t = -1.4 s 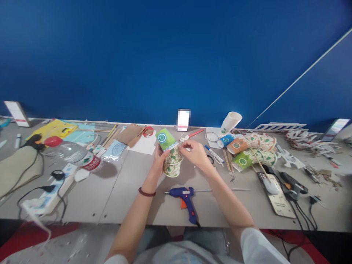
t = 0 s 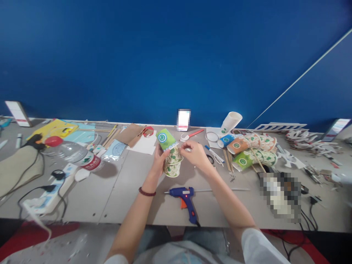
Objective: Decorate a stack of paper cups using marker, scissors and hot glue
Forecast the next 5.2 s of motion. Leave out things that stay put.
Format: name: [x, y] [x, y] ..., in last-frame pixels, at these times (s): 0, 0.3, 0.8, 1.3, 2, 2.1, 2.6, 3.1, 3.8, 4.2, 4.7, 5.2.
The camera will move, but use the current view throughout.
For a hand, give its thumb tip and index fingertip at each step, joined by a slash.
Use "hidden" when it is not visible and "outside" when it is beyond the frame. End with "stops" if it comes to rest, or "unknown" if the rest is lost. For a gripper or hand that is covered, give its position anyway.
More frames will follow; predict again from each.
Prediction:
left hand: [170, 149]/[166, 141] [169, 149]/[166, 141] [170, 149]/[167, 142] [170, 149]/[167, 142] [170, 149]/[167, 142] [169, 148]/[167, 141] [160, 145]/[169, 142] [160, 146]/[170, 144] [162, 145]/[163, 141] [165, 146]/[163, 140] [165, 146]/[163, 140] [156, 146]/[166, 141]
right hand: [182, 150]/[182, 152] [182, 149]/[181, 150] [183, 149]/[182, 151] [182, 150]/[181, 151] [183, 149]/[182, 151] [183, 147]/[182, 149] [182, 148]/[180, 148] [183, 150]/[177, 151] [182, 177]/[174, 183] [182, 147]/[177, 143] [180, 149]/[174, 144] [189, 169]/[188, 174]

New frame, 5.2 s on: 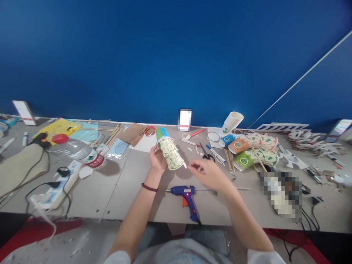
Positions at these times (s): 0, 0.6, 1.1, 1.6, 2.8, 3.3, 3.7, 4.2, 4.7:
stack of decorated paper cups: [168, 149] [169, 150] [170, 149] [170, 150] hidden hidden [175, 150] stops
blue hot glue gun: [188, 195] [187, 194] [192, 193] [208, 188] [197, 163] stops
right hand: [191, 168]/[190, 173] [188, 201]/[198, 209] [194, 199]/[200, 210] [206, 194]/[206, 195] [190, 169]/[190, 167] [190, 171]/[190, 170] stops

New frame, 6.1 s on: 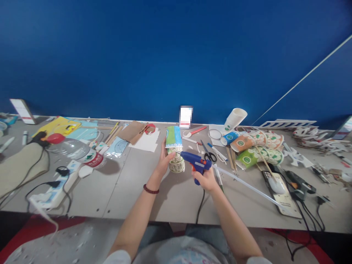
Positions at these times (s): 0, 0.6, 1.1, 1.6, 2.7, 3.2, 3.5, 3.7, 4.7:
left hand: [174, 152]/[168, 136] [174, 151]/[167, 135] [173, 151]/[167, 136] [172, 150]/[167, 136] [169, 145]/[171, 139] [174, 147]/[168, 136] stops

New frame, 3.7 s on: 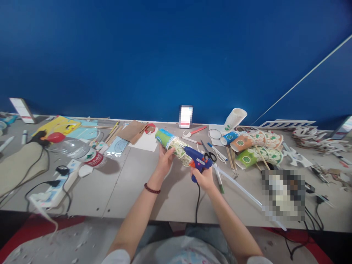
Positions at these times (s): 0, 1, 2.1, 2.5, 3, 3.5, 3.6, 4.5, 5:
stack of decorated paper cups: [173, 145] [171, 145] [172, 145] [173, 148] [166, 147] stops
blue hot glue gun: [199, 160] [198, 161] [200, 160] [204, 157] [205, 170] [195, 185] [194, 186] [200, 186] [200, 183]
left hand: [175, 148]/[167, 136] [174, 147]/[166, 137] [174, 147]/[165, 138] [168, 144]/[167, 139] [160, 140]/[166, 139] [156, 139]/[163, 136] stops
right hand: [193, 169]/[194, 173] [192, 169]/[191, 169] [193, 169]/[192, 169] [199, 167]/[196, 162] [200, 178]/[200, 176] [191, 192]/[193, 196] [190, 192]/[191, 196] [194, 190]/[194, 193] [195, 187]/[194, 193]

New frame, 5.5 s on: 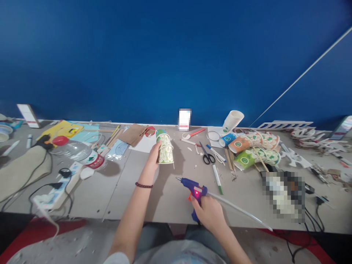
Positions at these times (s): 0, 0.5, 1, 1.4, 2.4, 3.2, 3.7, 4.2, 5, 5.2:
white marker with green cap: [217, 178] [217, 178] [217, 178] [217, 178] [223, 193] [204, 143] [199, 145] stops
left hand: [162, 140]/[165, 141] [163, 147]/[161, 146] [169, 148]/[162, 149] [168, 147]/[162, 147] [202, 199]/[194, 194] [190, 160]/[187, 159] [189, 157]/[186, 154] stops
right hand: [194, 196]/[197, 207] [189, 197]/[196, 206] [189, 198]/[197, 207] [209, 166]/[211, 173] [204, 189]/[205, 192] [194, 139]/[197, 144] [192, 142]/[195, 147] stops

